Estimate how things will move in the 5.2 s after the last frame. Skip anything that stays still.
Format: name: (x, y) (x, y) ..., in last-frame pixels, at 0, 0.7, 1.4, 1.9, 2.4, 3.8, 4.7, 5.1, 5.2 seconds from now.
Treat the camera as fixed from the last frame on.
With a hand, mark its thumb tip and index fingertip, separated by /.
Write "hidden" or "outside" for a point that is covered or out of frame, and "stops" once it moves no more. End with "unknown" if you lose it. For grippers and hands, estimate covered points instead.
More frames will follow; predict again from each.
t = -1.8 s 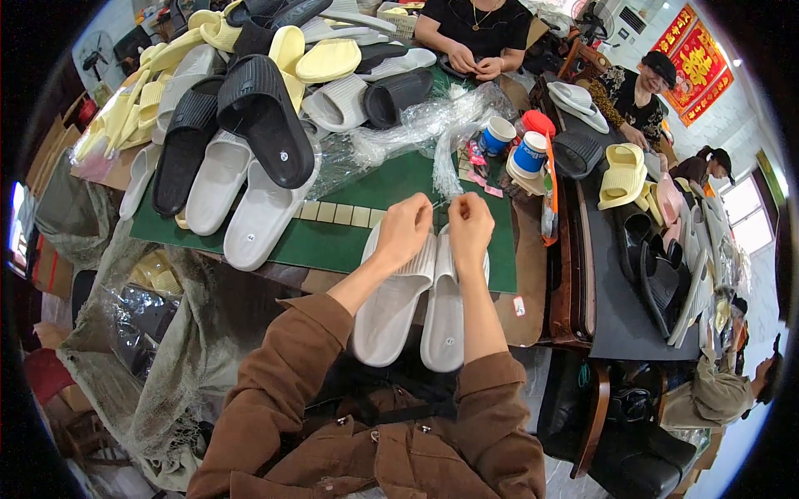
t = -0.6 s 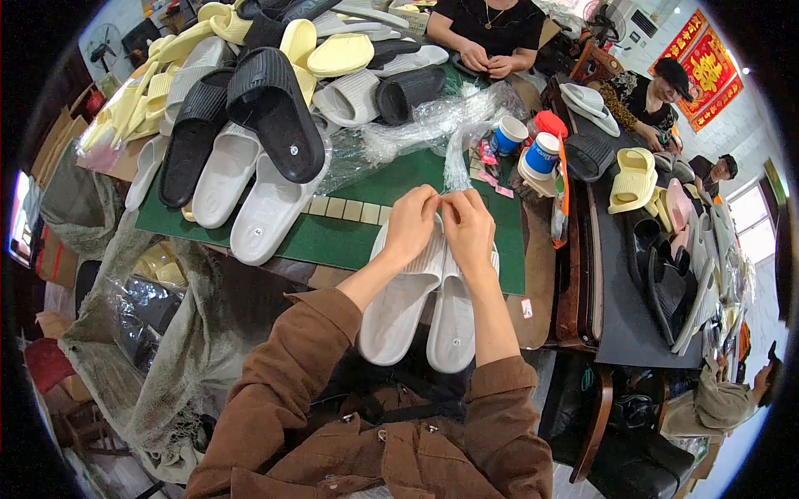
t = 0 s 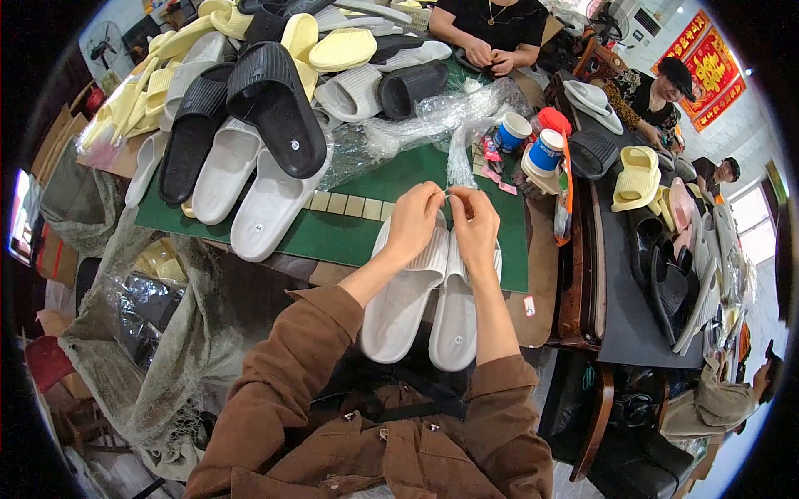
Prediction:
thin clear plastic tie: (447, 193) (458, 202) (453, 209) (449, 206) (449, 203) (443, 203) (450, 199) stops
left hand: (440, 195)/(436, 201) (448, 204)/(442, 211) (548, 404)/(577, 381) (563, 453)/(616, 453) (564, 470)/(611, 458) (392, 201)/(384, 198) (440, 204)/(437, 205) stops
right hand: (456, 197)/(455, 193) (466, 200)/(465, 202) (463, 205)/(462, 208) (460, 205)/(460, 206) (459, 200)/(458, 203) stops

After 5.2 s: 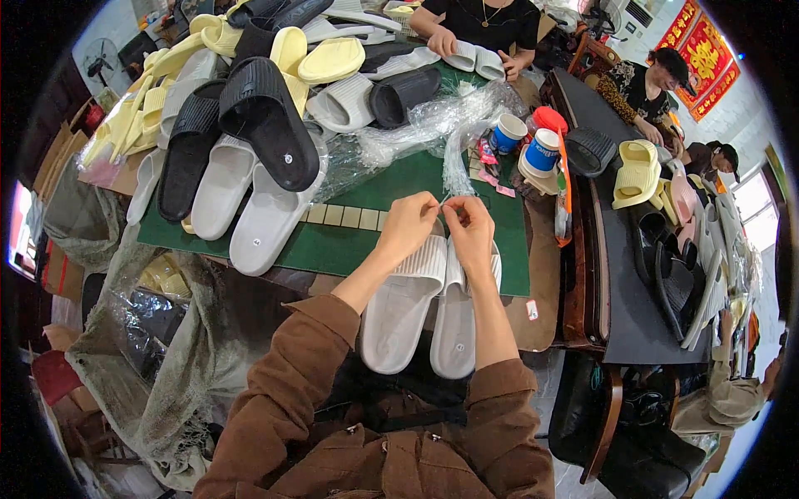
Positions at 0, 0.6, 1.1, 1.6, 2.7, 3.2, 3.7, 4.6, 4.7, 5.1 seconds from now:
right hand: (445, 210)/(449, 206) (446, 211)/(448, 207) (454, 210)/(457, 209) (445, 213)/(448, 211) (446, 212)/(450, 210) (453, 212)/(456, 211) (444, 214)/(447, 212) (458, 204)/(454, 198) stops

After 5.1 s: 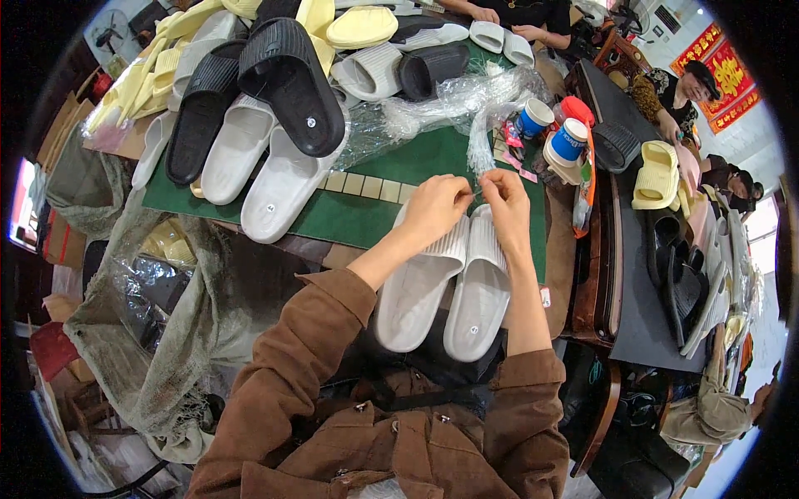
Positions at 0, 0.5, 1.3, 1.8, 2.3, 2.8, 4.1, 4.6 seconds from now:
light grey slipper: (419, 274) (419, 274) (419, 274) (419, 274) (419, 274) (419, 274) (617, 290) (620, 278)
light grey slipper with size sticker: (481, 284) (481, 284) (481, 284) (481, 284) (481, 284) (498, 270) (642, 293) (650, 284)
thin clear plastic tie: hidden hidden hidden (688, 204) (444, 252) (344, 224) (399, 248) (381, 283)
left hand: (469, 195)/(463, 193) (483, 216)/(475, 193) (485, 209)/(483, 176) (508, 234)/(507, 208) (456, 202)/(482, 204) (331, 177)/(342, 178) (396, 221)/(410, 233) (397, 224)/(409, 235)
right hand: (484, 181)/(484, 178) (498, 160)/(496, 162) (563, 146)/(550, 147) (689, 185)/(689, 166) (423, 299)/(419, 292) (452, 260)/(484, 249) (640, 283)/(641, 276) (637, 268)/(643, 262)

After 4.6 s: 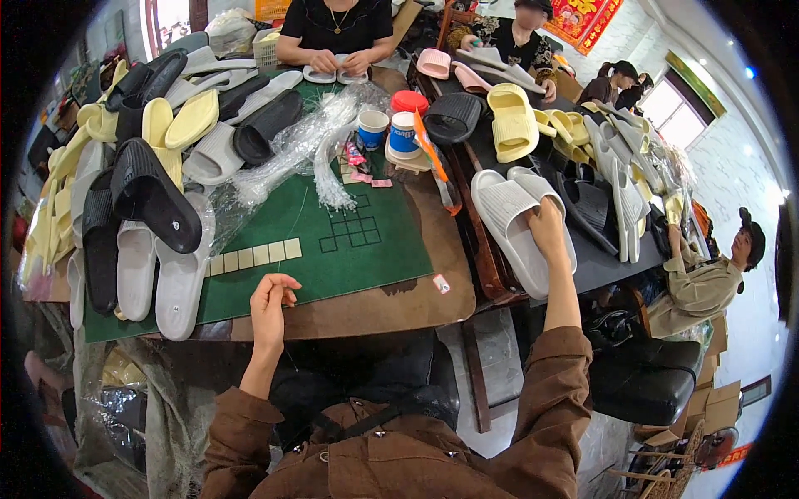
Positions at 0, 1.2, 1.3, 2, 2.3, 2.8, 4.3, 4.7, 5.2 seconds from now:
black slipper: (589, 210) (614, 172) (617, 167) (339, 261) (285, 289) (302, 300) (246, 311) stops
black slipper with size sticker: hidden (634, 210) (638, 207) (399, 306) (352, 286) (370, 280) stops
thin clear plastic tie: (287, 337) hidden hidden hidden hidden hidden (363, 320) (368, 321) (389, 375)
left hand: (278, 280)/(291, 285) (278, 281)/(291, 285) (278, 280)/(292, 285) (274, 282)/(292, 264) (251, 268)/(246, 255) (272, 270)/(262, 253) (310, 360)/(324, 356) (223, 347)/(275, 344) (329, 342)/(326, 327)
right hand: (532, 211)/(535, 202) (616, 177)/(630, 168) (621, 171)/(634, 162) (318, 317)/(305, 277) (320, 346)/(294, 313) (396, 261)/(384, 230) (442, 228)/(424, 213) (407, 282)/(401, 277) (404, 297)/(396, 281)

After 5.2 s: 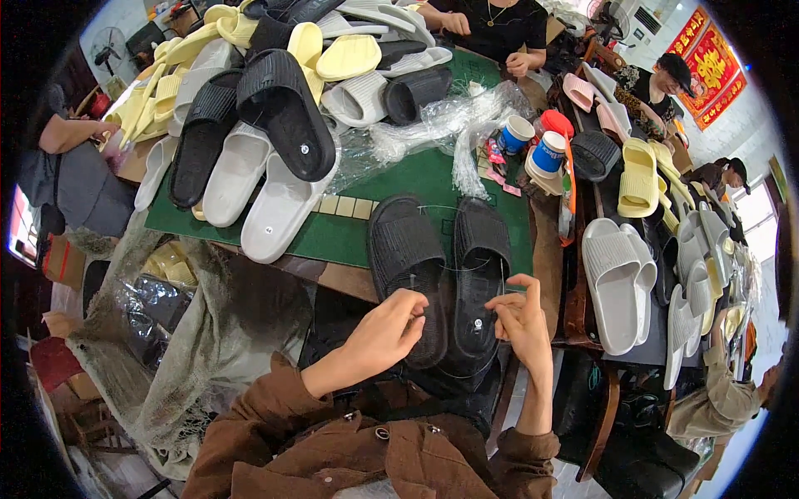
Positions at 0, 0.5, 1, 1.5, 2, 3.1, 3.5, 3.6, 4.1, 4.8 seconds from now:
black slipper: (409, 274) (409, 275) (406, 279) (406, 289) (409, 288) (409, 288) (408, 289) (407, 289) (409, 289) (403, 302)
black slipper with size sticker: (478, 277) (480, 274) (476, 285) (468, 303) (470, 302) (459, 309) stops
thin clear plastic tie: (462, 372) (446, 323) (455, 285) (453, 291) (457, 295) (448, 230) (448, 229) (443, 230) (434, 223) (450, 208)
left hand: (421, 321)/(424, 305) (455, 296)/(427, 260) (462, 305)/(420, 290) (453, 300)/(430, 293) (452, 298)/(430, 298) (458, 294)/(431, 303) (457, 294)/(430, 304) (457, 294)/(430, 304) (457, 294)/(427, 306) (433, 325)/(434, 297)
right hand: (502, 305)/(500, 287) (478, 272)/(480, 253) (466, 263)/(465, 267) (454, 284)/(454, 284) (458, 290)/(457, 289) (462, 231)/(471, 232) (461, 211)/(461, 211) (452, 212)/(451, 208) (431, 222)/(437, 218) (466, 202)/(465, 205)

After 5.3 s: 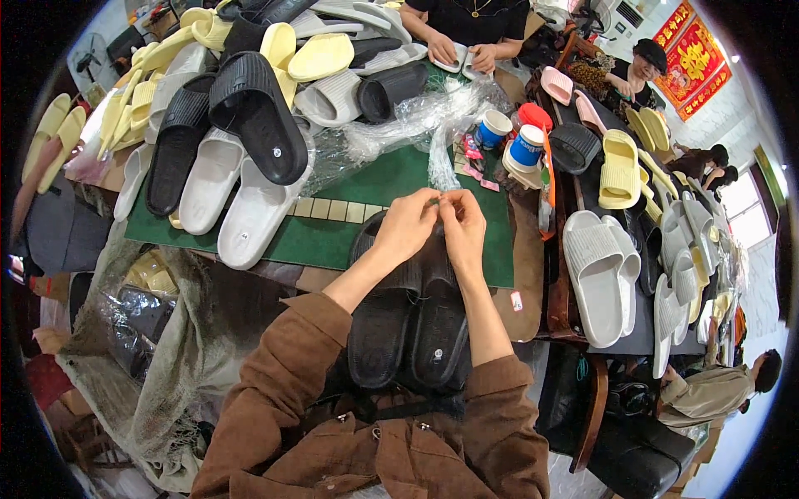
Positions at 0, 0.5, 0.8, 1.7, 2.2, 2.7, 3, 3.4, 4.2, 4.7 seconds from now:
thin clear plastic tie: (439, 198) (435, 207) (428, 208) (426, 203) (423, 202) (428, 202) (431, 203) (428, 206) (428, 210) (426, 204)
left hand: (435, 210)/(436, 195) (425, 214)/(424, 210) (421, 208)/(419, 208) (420, 198)/(420, 196) (419, 197)/(416, 199) (422, 197)/(419, 198) (425, 204)/(422, 205) (421, 203)/(419, 203) (419, 209)/(418, 209) (417, 204)/(417, 202)
right hand: (443, 201)/(443, 202) (439, 205)/(440, 206) (435, 208)/(436, 209) (430, 209)/(432, 208) (427, 210)/(428, 207) (434, 207)/(437, 206) (436, 208)/(439, 209) stops

